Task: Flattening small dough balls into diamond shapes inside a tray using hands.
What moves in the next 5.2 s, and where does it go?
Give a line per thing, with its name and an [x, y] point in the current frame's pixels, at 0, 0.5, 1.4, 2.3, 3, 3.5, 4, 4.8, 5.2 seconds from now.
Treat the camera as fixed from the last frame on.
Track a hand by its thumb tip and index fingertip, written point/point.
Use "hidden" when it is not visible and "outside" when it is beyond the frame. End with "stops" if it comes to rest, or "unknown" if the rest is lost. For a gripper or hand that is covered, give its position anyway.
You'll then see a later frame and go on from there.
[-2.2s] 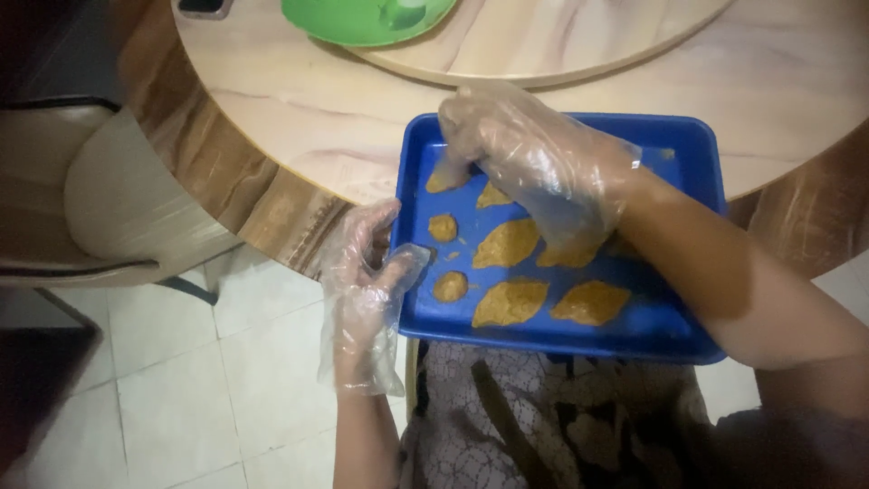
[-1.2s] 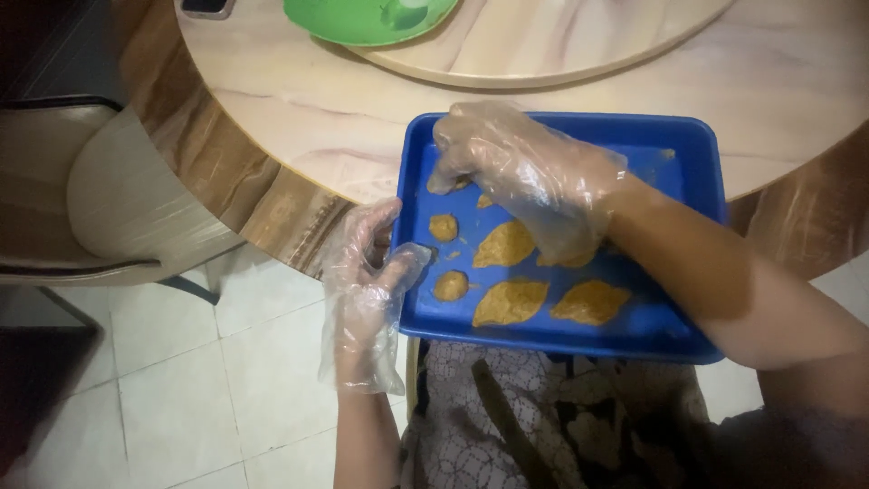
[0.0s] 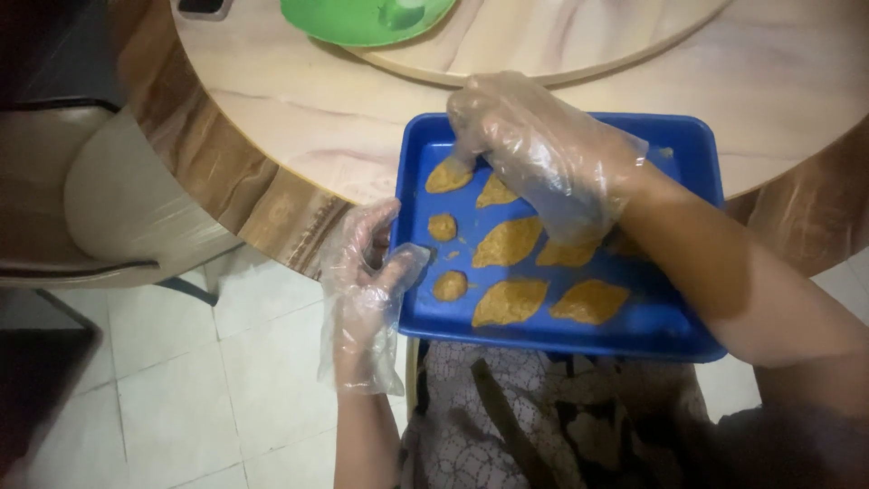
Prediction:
right hand: [512, 202]/[464, 159] [532, 198]/[479, 160] [471, 182]/[459, 165] [450, 161]/[450, 170] [489, 207]/[471, 173] [554, 228]/[461, 150] [464, 158]/[482, 155] [449, 166]/[474, 162] [466, 177]/[429, 175]

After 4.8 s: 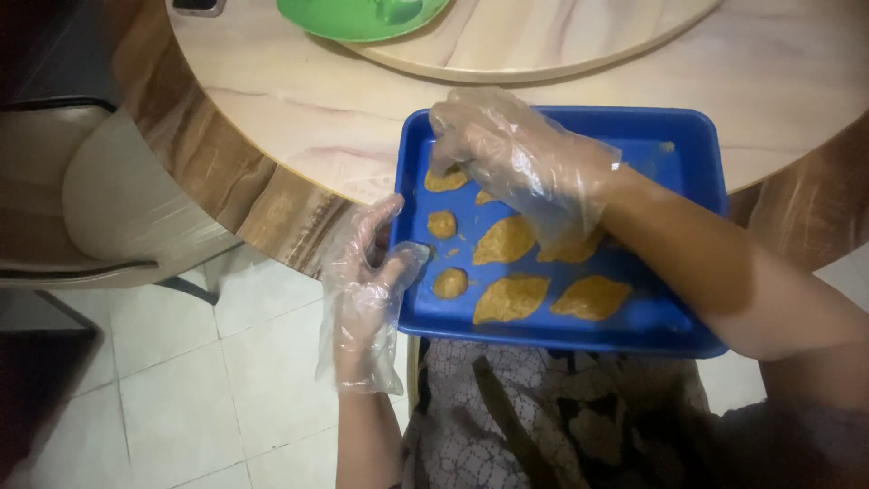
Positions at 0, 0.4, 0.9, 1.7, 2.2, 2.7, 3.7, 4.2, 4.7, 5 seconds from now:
right hand: [448, 163]/[473, 158] [464, 173]/[427, 172] [522, 237]/[438, 158] [487, 164]/[477, 156] [532, 205]/[470, 161] [529, 180]/[477, 149] [543, 238]/[446, 171] [522, 208]/[453, 166] [510, 179]/[463, 163] [554, 231]/[482, 162]

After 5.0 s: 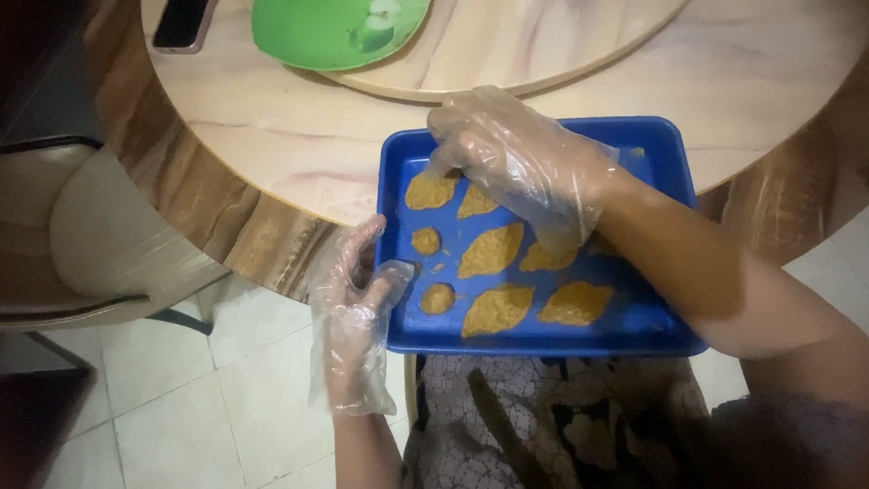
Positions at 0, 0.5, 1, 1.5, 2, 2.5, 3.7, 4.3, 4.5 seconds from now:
right hand: [529, 239]/[455, 178] [515, 210]/[450, 170] [439, 173]/[474, 158] [442, 181]/[440, 179] [450, 171]/[420, 190] [460, 168]/[416, 178] [526, 235]/[450, 174] [520, 212]/[465, 177] [521, 229]/[455, 178]

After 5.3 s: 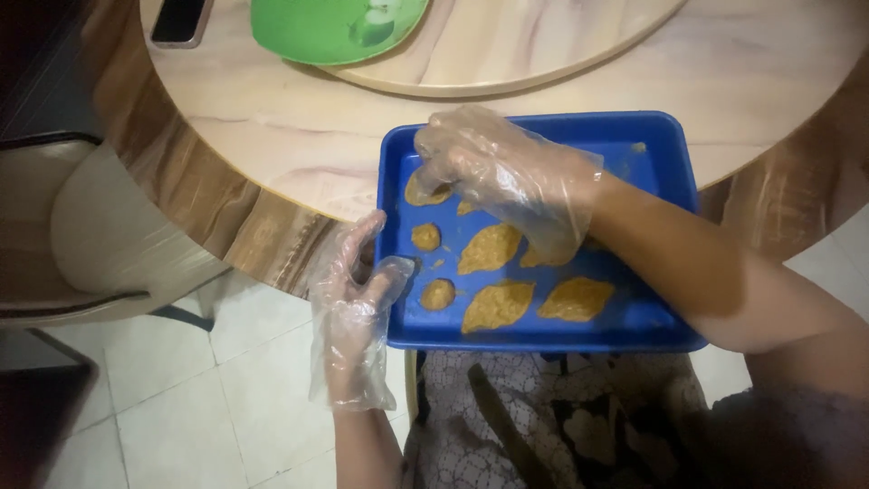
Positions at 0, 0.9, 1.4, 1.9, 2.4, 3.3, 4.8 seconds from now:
right hand: [474, 188]/[428, 183] [450, 174]/[412, 197] [445, 164]/[413, 202] [420, 209]/[416, 180] [412, 190]/[415, 185] [481, 205]/[448, 168] [472, 153]/[450, 164]

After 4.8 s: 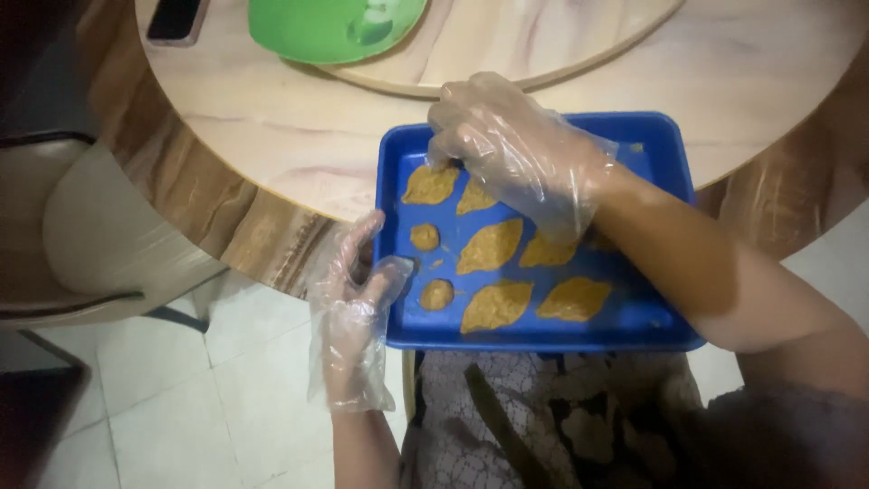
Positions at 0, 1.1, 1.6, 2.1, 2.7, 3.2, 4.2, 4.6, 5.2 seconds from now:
right hand: [468, 153]/[446, 164] [441, 165]/[452, 156] [437, 165]/[450, 168] [418, 162]/[454, 169] [440, 159]/[436, 184] [484, 217]/[438, 187] [450, 157]/[478, 174] [447, 189]/[443, 165] [417, 197]/[415, 169]

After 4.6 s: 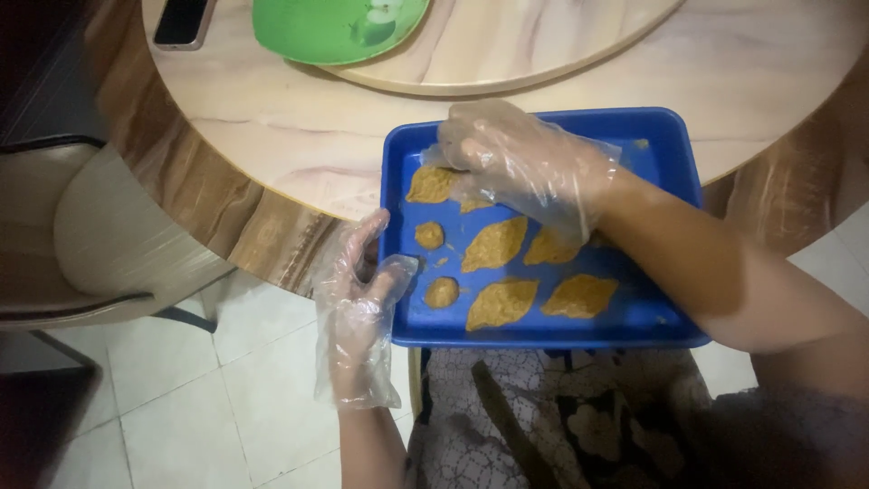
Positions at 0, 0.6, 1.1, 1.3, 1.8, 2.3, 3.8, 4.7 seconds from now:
right hand: [452, 188]/[448, 163] [422, 196]/[419, 168] [407, 208]/[416, 193] [418, 176]/[439, 171] [432, 119]/[423, 111] [418, 176]/[423, 183] [482, 173]/[440, 158] [515, 236]/[432, 174]

